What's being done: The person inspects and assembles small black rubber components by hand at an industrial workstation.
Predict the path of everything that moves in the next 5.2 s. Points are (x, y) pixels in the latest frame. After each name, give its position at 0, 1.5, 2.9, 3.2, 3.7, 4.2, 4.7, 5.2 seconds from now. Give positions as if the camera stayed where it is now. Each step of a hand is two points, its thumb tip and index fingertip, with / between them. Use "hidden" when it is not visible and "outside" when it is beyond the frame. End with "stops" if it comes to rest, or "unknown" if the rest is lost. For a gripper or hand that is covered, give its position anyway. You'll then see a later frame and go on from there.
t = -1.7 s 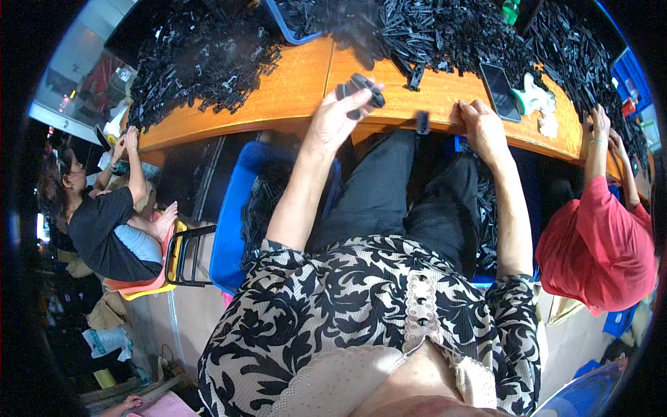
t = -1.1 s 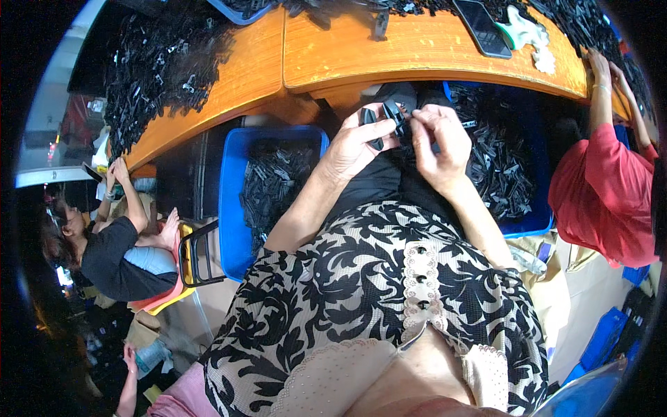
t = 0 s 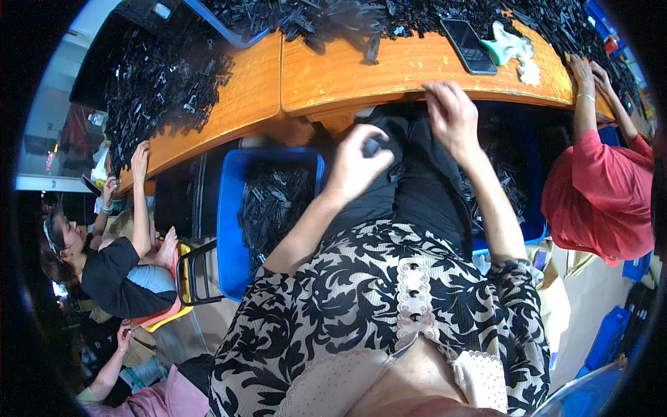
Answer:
bunch of black plastic clips: (372, 146) (341, 150) (334, 160) (288, 175) hidden hidden hidden hidden
black plastic clip: hidden hidden hidden (369, 47) (369, 47) (366, 46) (350, 73) (362, 122)
small black insert: hidden hidden hidden hidden hidden hidden (426, 65) (373, 123)
left hand: (389, 154)/(383, 142) (359, 157)/(351, 135) (348, 159)/(348, 149) (295, 165)/(293, 162) (262, 212)/(251, 207) (362, 53)/(353, 39) (343, 85)/(340, 69) (357, 133)/(358, 108)
right hand: (431, 97)/(428, 86) (390, 162)/(393, 157) (358, 197)/(354, 177) (374, 138)/(370, 120) (427, 39)/(430, 35) (431, 50)/(434, 49) (431, 70)/(432, 64) (379, 134)/(379, 124)

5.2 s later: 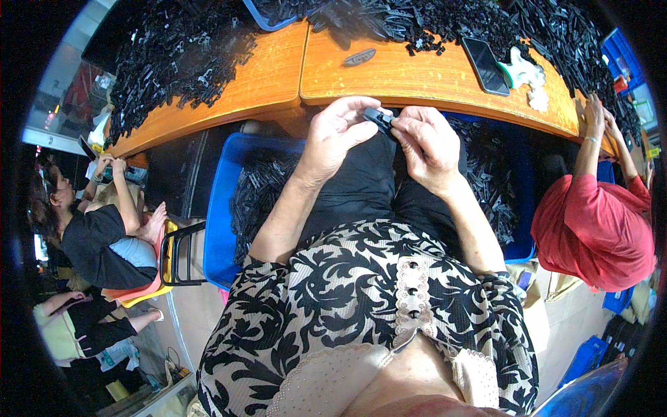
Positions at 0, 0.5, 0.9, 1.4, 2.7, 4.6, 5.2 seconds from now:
black plastic clip: (378, 119) (377, 130) (371, 155) (372, 145) (367, 109) (365, 113) (359, 113)
black plastic clip: (360, 57) (360, 57) (360, 57) (360, 57) (391, 105) (384, 112) (378, 110)
left hand: (373, 128)/(377, 105) (365, 116)/(384, 116) (370, 130)/(385, 139) (373, 133)/(386, 143) (383, 118)/(395, 99) (382, 125)/(385, 112) (349, 44)/(337, 39)
right hand: (395, 132)/(398, 122) (403, 131)/(406, 125) (395, 152)/(384, 147) (405, 130)/(397, 119) (403, 129)/(405, 117) (397, 97)/(394, 92) (437, 64)/(444, 63)

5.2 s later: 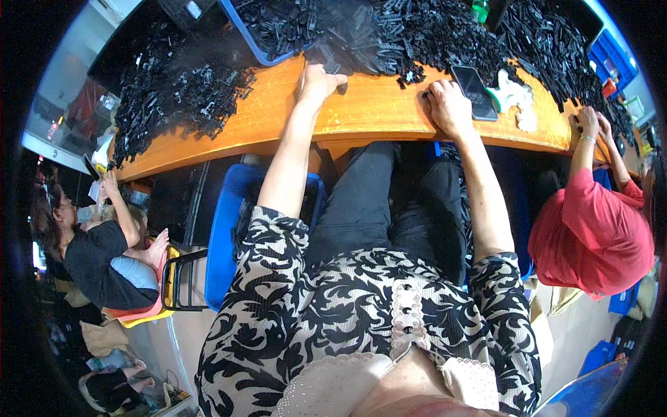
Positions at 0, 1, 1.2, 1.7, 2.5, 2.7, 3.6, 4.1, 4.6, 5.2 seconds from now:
black plastic clip: (357, 148) (347, 148) (346, 150) (352, 149) (341, 169) (304, 186) hidden hidden hidden hidden
black plastic clip: (373, 146) (362, 142) (361, 143) (368, 149) (358, 166) (316, 184) hidden hidden hidden hidden
black plastic clip: (341, 83) (379, 141) (378, 141) (369, 174) (372, 173) (324, 185) hidden hidden hidden hidden
black plastic clip: hidden hidden hidden hidden hidden hidden (354, 102) (387, 150) (370, 177) (370, 181)
small black insert: (426, 94) (390, 149) (391, 152) hidden hidden hidden hidden hidden hidden hidden
small black insert: hidden hidden hidden hidden hidden hidden (435, 108) (396, 152) hidden hidden
left hand: (347, 79)/(335, 73) (374, 151)/(381, 136) (371, 151)/(378, 137) (371, 153)/(375, 159) (368, 186)/(369, 176) (318, 198)/(313, 181) (346, 100)/(355, 90) (377, 151)/(391, 137) (372, 158)/(383, 166) (373, 161)/(385, 171)
right hand: (430, 96)/(436, 94) (395, 159)/(397, 153) (398, 162)/(398, 155) (395, 173)/(388, 169) (373, 172)/(373, 166) (402, 130)/(409, 116) (438, 115)/(439, 109) (400, 162)/(405, 155) (394, 178)/(385, 172) (396, 183)/(390, 173)

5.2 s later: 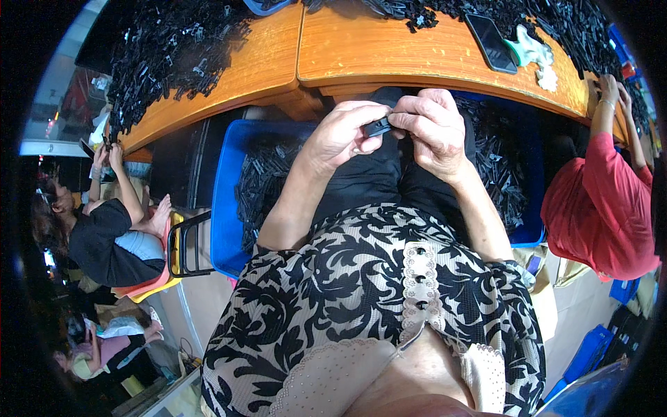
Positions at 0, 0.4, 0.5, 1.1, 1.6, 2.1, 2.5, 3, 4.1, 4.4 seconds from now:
black plastic clip: (377, 127) (379, 125) (369, 106) (342, 63) (323, 35) (362, 94) (361, 93) (338, 94) (346, 91) (354, 103)
black plastic clip: hidden hidden hidden hidden (347, 27) (394, 88) (391, 87) (361, 85) (354, 72) (364, 85)
black plastic clip: hidden hidden hidden hidden hidden hidden hidden hidden (371, 72) (382, 86)
small black insert: hidden hidden hidden (424, 32) (427, 56) (406, 89) (399, 94) hidden hidden hidden
small black insert: hidden hidden hidden hidden hidden hidden hidden hidden (430, 61) (399, 81)
left hand: (380, 106)/(393, 116) (380, 105)/(393, 122) (368, 96)/(380, 108) (323, 2)/outside (349, 35)/(342, 38) (384, 95)/(390, 80) (387, 95)/(394, 82) (357, 74)/(361, 74) (358, 73)/(363, 57) (369, 86)/(378, 73)
right hand: (406, 130)/(399, 117) (410, 111)/(400, 100) (424, 78)/(414, 64) (430, 39)/(432, 37) (432, 68)/(432, 56) (408, 105)/(409, 91) (406, 113)/(404, 97) (386, 103)/(385, 86) (429, 67)/(439, 63) (404, 91)/(412, 90)

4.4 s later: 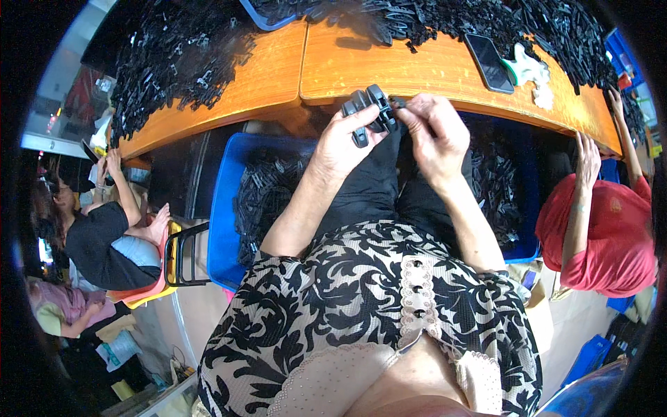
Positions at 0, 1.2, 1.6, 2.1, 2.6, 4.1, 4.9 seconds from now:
black plastic clip: (354, 124) (312, 130) hidden hidden hidden hidden hidden
black plastic clip: (364, 106) (323, 128) hidden hidden hidden hidden hidden
black plastic clip: (381, 107) (336, 133) hidden hidden hidden hidden hidden
black plastic clip: (353, 44) (353, 44) (353, 44) (348, 67) (382, 110) (371, 120) hidden
small black insert: hidden hidden (415, 44) (395, 69) (403, 108) hidden hidden
left hand: (369, 107)/(378, 95) (336, 128)/(336, 123) (334, 58)/(334, 44) (345, 61)/(348, 55) (369, 106)/(385, 95) (367, 107)/(380, 118) (371, 53)/(369, 42)
right hand: (402, 113)/(410, 112) (385, 134)/(373, 110) (415, 48)/(421, 45) (405, 75)/(408, 72) (407, 123)/(412, 116) (421, 82)/(418, 71) (431, 67)/(437, 63)

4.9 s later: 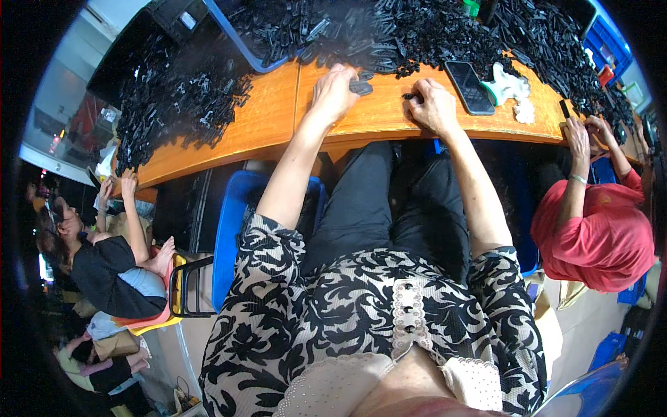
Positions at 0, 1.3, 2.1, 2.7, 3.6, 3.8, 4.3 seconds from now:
black plastic clip: hidden (334, 140) (340, 145) (344, 150) (322, 79) (324, 86) (331, 119)
black plastic clip: (361, 88) (357, 136) (367, 143) (360, 170) (331, 78) (339, 75) (341, 114)
black plastic clip: hidden (355, 79) (355, 79) (355, 79) (355, 79) (355, 79) (363, 119)
small black insert: (410, 97) (394, 122) (376, 147) hidden hidden hidden hidden
small black insert: hidden hidden hidden hidden (400, 74) (398, 83) (412, 104)
left hand: (357, 91)/(354, 80) (348, 138)/(357, 125) (359, 145)/(366, 132) (359, 152)/(364, 158) (346, 84)/(337, 73) (349, 87)/(341, 78) (352, 126)/(350, 113)
right hand: (413, 99)/(418, 94) (402, 128)/(401, 119) (386, 159)/(382, 145) (386, 171)/(380, 163) (398, 81)/(400, 70) (397, 86)/(402, 82) (412, 108)/(419, 102)

